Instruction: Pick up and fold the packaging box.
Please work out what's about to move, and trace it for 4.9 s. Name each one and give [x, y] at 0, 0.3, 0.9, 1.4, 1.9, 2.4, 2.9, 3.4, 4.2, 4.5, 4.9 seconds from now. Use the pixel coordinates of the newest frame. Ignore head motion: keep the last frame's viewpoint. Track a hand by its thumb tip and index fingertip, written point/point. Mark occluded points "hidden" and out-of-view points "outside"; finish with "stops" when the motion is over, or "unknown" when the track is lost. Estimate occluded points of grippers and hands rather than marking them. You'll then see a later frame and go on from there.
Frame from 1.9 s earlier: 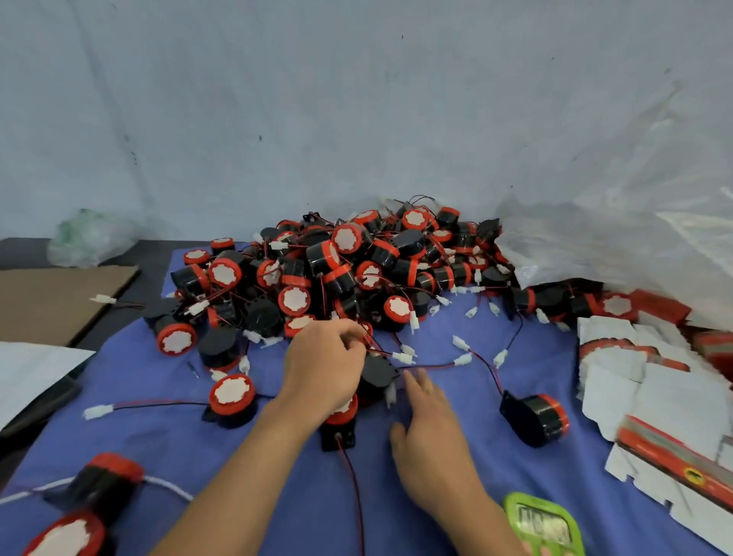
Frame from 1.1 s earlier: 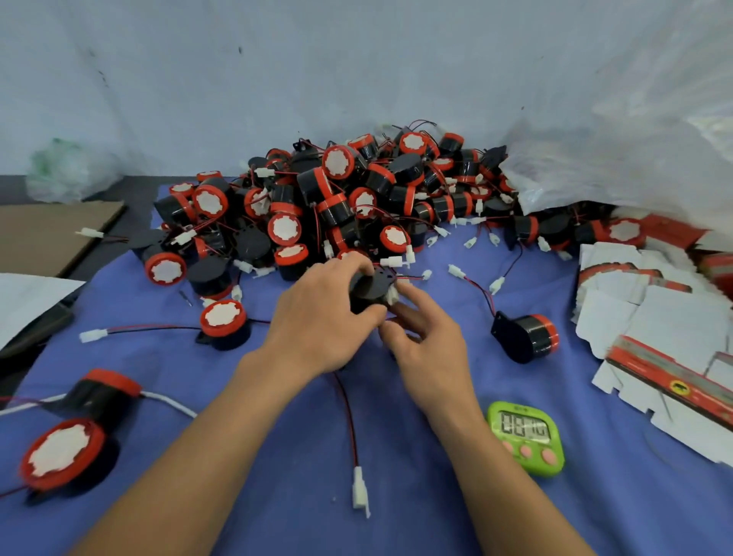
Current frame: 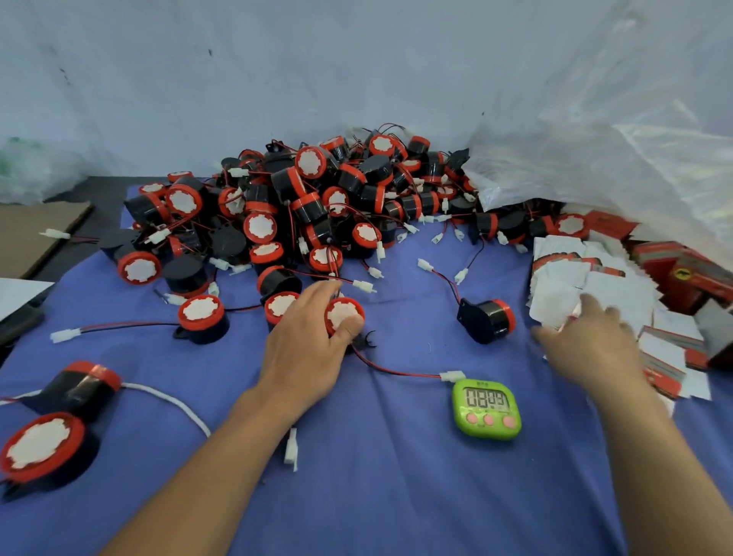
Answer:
red and white packaging box: [584, 310] [534, 307] [560, 290] [393, 312] [336, 325] [349, 318] [381, 282] [375, 333] [376, 325] [375, 322] [349, 323]
red and black wired buzzer: [487, 320] [470, 316] [382, 304] stops
red and black wired buzzer: [345, 320] [350, 320] [292, 353] stops
left hand: [355, 312]/[340, 280] [369, 327]/[356, 283] [358, 304]/[364, 270] [364, 304]/[348, 258] [299, 309]/[296, 282] [318, 307]/[309, 272] [370, 288]/[396, 318] [374, 332]/[421, 309] [344, 303]/[375, 297] [345, 284]/[346, 242] [318, 285]/[339, 289]
right hand: [538, 334]/[583, 309] [476, 342]/[478, 290] [531, 296]/[521, 263] [435, 302]/[435, 262] [410, 332]/[394, 305] [379, 355]/[377, 310] [365, 336]/[398, 262] [378, 311]/[403, 256] [422, 309]/[403, 281] [430, 319]/[410, 303] [365, 365]/[377, 345]

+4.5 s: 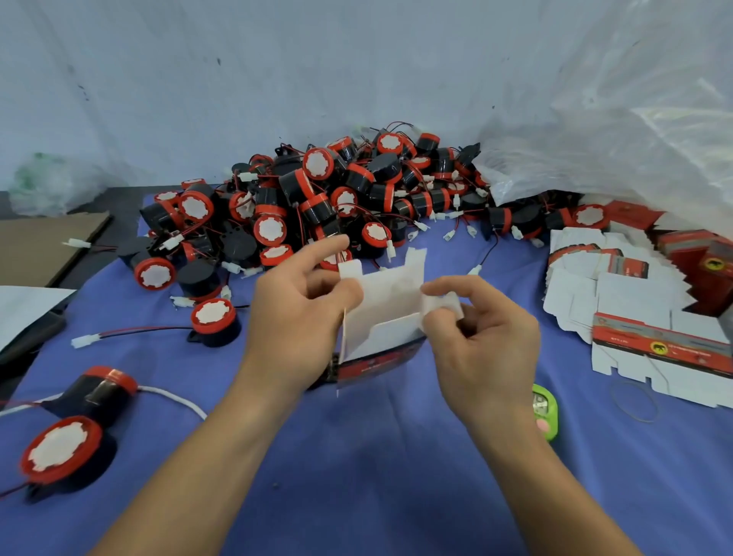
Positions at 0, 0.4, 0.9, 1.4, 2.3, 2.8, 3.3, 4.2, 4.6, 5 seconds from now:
red and white packaging box: [383, 321] [357, 323] [377, 337] [404, 317] [406, 349] [398, 356] [384, 365] [406, 377] [400, 363] [398, 363]
left hand: [352, 284]/[351, 241] [326, 286]/[346, 290] [349, 285]/[369, 284] [406, 328]/[399, 283] [405, 351]/[406, 306] [380, 316]/[398, 323] [359, 302]/[390, 318] [383, 322]/[403, 328] [373, 351]/[397, 312] [386, 338]/[406, 325]
right hand: [439, 317]/[419, 301] [373, 365]/[386, 345] [398, 317]/[381, 313] [418, 299]/[427, 313] [428, 340]/[434, 339] [436, 311]/[411, 317] [405, 302]/[402, 338] [441, 299]/[441, 356] [430, 323]/[410, 331] [424, 337]/[414, 336]

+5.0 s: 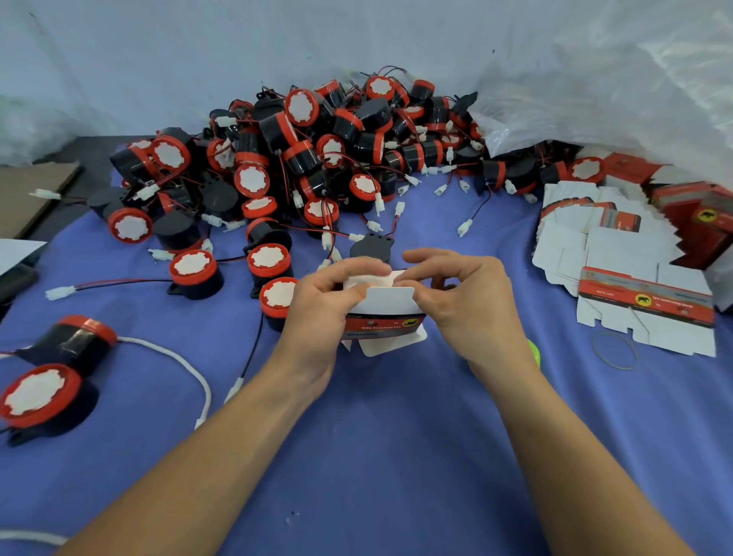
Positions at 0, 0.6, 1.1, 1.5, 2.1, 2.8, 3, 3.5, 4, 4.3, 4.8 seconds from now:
red and white packaging box: [383, 312] [384, 311] [395, 302] [392, 299] [390, 292] [392, 286] [402, 258] [386, 266] [405, 272] [381, 308] [355, 298]
left hand: [370, 287]/[391, 273] [372, 300]/[395, 296] [380, 276]/[396, 269] [385, 291]/[394, 249] [382, 280]/[384, 260] [380, 285]/[363, 242] [346, 254]/[354, 245] [378, 270]/[351, 206] [395, 288]/[348, 202] [368, 292]/[389, 276] [317, 290]/[325, 264]
right hand: [409, 287]/[398, 284] [408, 308]/[393, 280] [422, 258]/[420, 286] [405, 282]/[405, 295] [398, 288]/[403, 254] [404, 292]/[407, 248] [423, 276]/[424, 241] [423, 282]/[400, 258] [428, 288]/[402, 264] [411, 309]/[380, 261] [417, 267]/[375, 242]

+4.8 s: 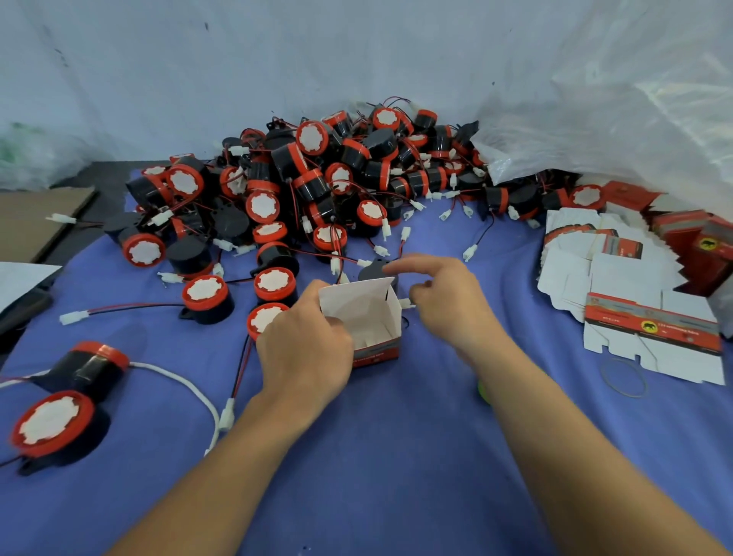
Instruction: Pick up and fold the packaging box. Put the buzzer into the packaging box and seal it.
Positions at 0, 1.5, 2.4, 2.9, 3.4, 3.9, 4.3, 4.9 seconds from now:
red and white packaging box: [364, 324] hidden [383, 323] [389, 335] [388, 326] stops
red and black wired buzzer: [376, 273] [420, 312] [411, 279] [382, 305] [380, 322] [376, 326] stops
left hand: [327, 316]/[335, 290] [440, 308]/[429, 256] [371, 300]/[372, 278] [376, 338]/[391, 275] [376, 313]/[387, 277] [379, 311]/[376, 281] [380, 314]/[382, 288] [375, 330]/[385, 292]
right hand: [425, 293]/[383, 269] [440, 243]/[416, 308] [404, 307]/[412, 255] [383, 326]/[396, 277] [399, 323]/[369, 290] [445, 326]/[449, 292] [417, 299]/[396, 286] [409, 304]/[381, 318]

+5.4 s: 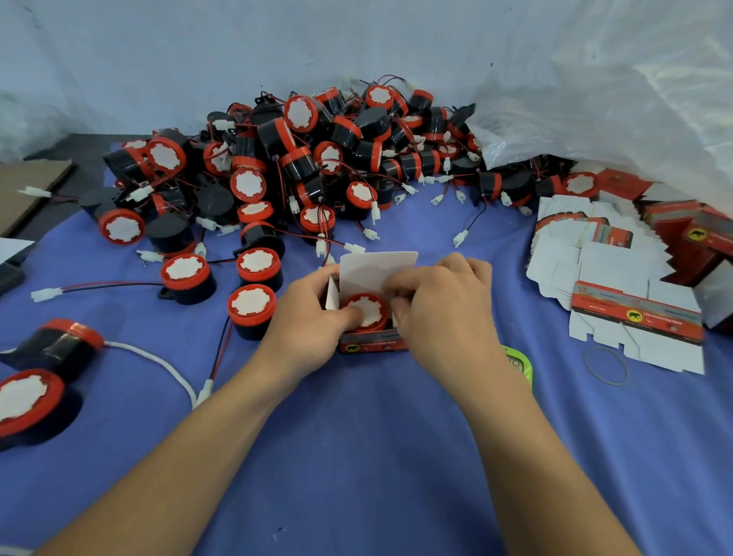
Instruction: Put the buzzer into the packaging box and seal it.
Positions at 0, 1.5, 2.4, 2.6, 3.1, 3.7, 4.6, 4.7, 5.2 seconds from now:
red and white packaging box: [373, 312] [380, 315] [358, 318] [358, 321] [356, 318] [353, 317] [374, 324] [371, 329] [370, 338]
red and black wired buzzer: [365, 314] [369, 319] [347, 316] [346, 315] [345, 316] [345, 315] [371, 334] hidden hidden
left hand: [359, 309]/[369, 271] [362, 313]/[373, 277] [360, 307]/[356, 278] [390, 321]/[357, 287] [377, 319]/[336, 268] [384, 317]/[333, 273] [374, 320]/[381, 288] [372, 315]/[380, 288] [334, 344]/[384, 319]
right hand: [401, 288]/[379, 289] [424, 292]/[398, 294] [393, 320]/[376, 310] [376, 332]/[364, 315] [383, 335]/[367, 303] [383, 316]/[365, 296] [390, 327]/[370, 293] [386, 325]/[370, 295] [393, 335]/[366, 314]

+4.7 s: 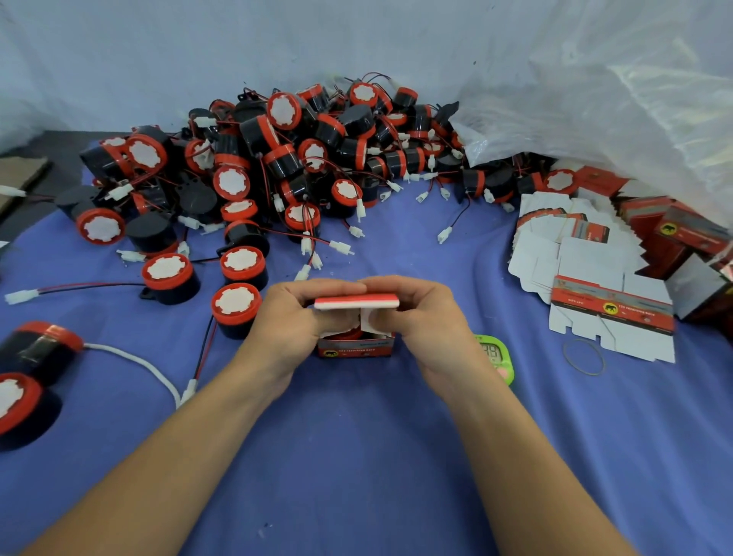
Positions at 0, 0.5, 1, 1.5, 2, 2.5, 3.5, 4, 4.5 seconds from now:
red and white packaging box: [356, 326] [355, 334] [369, 328] [369, 332] [372, 311] [368, 308] stops
left hand: [357, 312]/[365, 285] [320, 341]/[369, 315] [370, 335]/[382, 295] [361, 338]/[379, 298] [352, 317]/[371, 288] [346, 313]/[364, 297] [335, 301]/[340, 293] [329, 303]/[339, 294] [330, 297]/[338, 284]
right hand: [371, 321]/[355, 292] [378, 331]/[351, 311] [381, 340]/[370, 290] [391, 339]/[368, 292] [392, 307]/[370, 277] [388, 308]/[378, 289] [398, 303]/[372, 291] [407, 296]/[378, 288] [415, 308]/[382, 287]

